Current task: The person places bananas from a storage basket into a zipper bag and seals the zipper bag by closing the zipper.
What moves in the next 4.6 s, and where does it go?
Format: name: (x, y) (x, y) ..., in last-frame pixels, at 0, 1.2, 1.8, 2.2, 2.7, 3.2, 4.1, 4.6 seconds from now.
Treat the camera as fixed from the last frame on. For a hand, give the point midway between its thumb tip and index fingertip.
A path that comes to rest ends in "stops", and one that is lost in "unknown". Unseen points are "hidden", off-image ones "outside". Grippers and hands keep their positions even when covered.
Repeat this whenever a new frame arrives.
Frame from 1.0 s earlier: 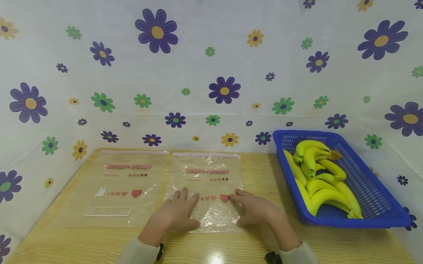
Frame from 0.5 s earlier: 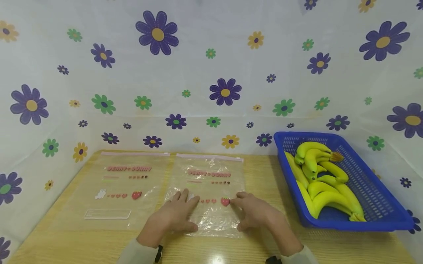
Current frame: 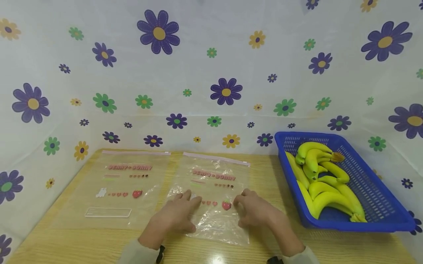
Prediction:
left hand: (192, 209) (193, 209) (192, 209) (193, 219) (191, 217) (189, 217) (186, 215) (189, 218)
right hand: (229, 210) (232, 204) (233, 206) (233, 208) (233, 204) (233, 206) (238, 199) (238, 200)

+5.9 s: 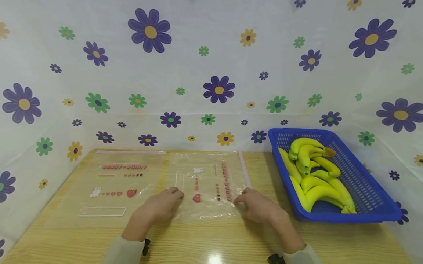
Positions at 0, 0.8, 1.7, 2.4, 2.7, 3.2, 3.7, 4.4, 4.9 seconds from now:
clear zipper bag with pink print: (208, 184) (207, 182) (205, 182) (206, 182) (206, 182) (203, 183) (201, 181) (202, 183) (202, 171)
left hand: (175, 200) (174, 197) (235, 183) (232, 182) (232, 182) (227, 182) (228, 179) (227, 179) (226, 160)

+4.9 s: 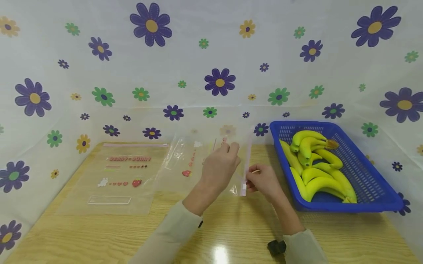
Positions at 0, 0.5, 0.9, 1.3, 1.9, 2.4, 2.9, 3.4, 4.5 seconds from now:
clear zipper bag with pink print: (204, 163) (193, 154) (187, 165) (186, 166) (183, 169) (183, 173) (180, 169) (184, 173) (183, 169)
left hand: (226, 152) (215, 158) (214, 165) (202, 157) (184, 152) (189, 155) (190, 153) (190, 156) (187, 151)
right hand: (237, 171) (226, 171) (219, 173) (216, 175) (214, 175) (214, 172) (214, 170) (222, 171) (224, 166)

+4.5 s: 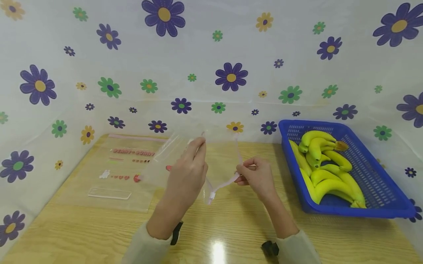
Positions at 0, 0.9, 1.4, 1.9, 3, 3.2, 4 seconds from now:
clear zipper bag with pink print: (192, 166) (184, 166) (183, 166) (181, 167) (177, 167) stops
bunch of yellow bananas: (318, 144) (318, 144) (318, 144) (318, 144) (315, 147) (315, 148) (295, 128)
left hand: (198, 148) (193, 145) stops
right hand: (232, 164) (231, 164) (250, 151) (294, 144) (304, 157) (309, 151) (300, 140)

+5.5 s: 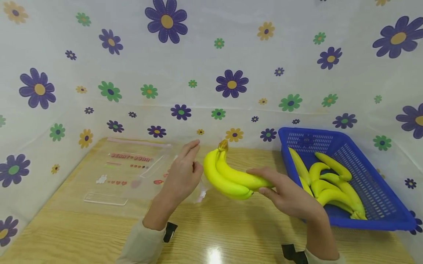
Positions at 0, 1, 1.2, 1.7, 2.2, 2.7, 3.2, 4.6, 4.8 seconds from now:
clear zipper bag with pink print: (176, 173) (181, 174) (182, 173) (184, 175) (183, 175) (183, 175) (183, 174) (182, 166) (179, 161)
bunch of yellow bananas: (229, 175) (222, 175) (220, 173) (216, 176) (215, 176) (206, 179) (206, 180) (195, 164) (187, 160)
left hand: (193, 152) (199, 153) (198, 153) (197, 152) (197, 151) (197, 152) (198, 153) (187, 144) (181, 137)
right hand: (243, 177) (232, 174) (229, 173) (225, 175) (223, 173) (222, 174) (221, 174) (215, 150) (212, 144)

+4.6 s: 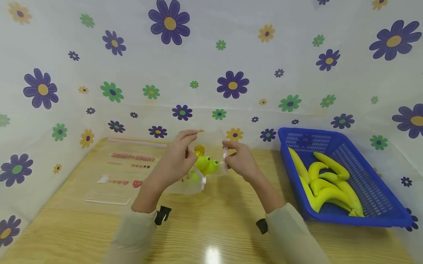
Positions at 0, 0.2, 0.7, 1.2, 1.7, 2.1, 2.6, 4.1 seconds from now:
clear zipper bag with pink print: (184, 166) (181, 160) (181, 156) (185, 158) (182, 149) (189, 162) (190, 171) (193, 169)
bunch of yellow bananas: (197, 164) (190, 159) (178, 161) (180, 168) (172, 161) (175, 166) (179, 172) (180, 170)
left hand: (190, 144) (184, 137) (184, 133) (188, 142) (182, 120) (195, 141) (208, 158) (207, 155)
right hand: (217, 150) (214, 144) (211, 138) (214, 140) (214, 136) (218, 145) (225, 158) (243, 159)

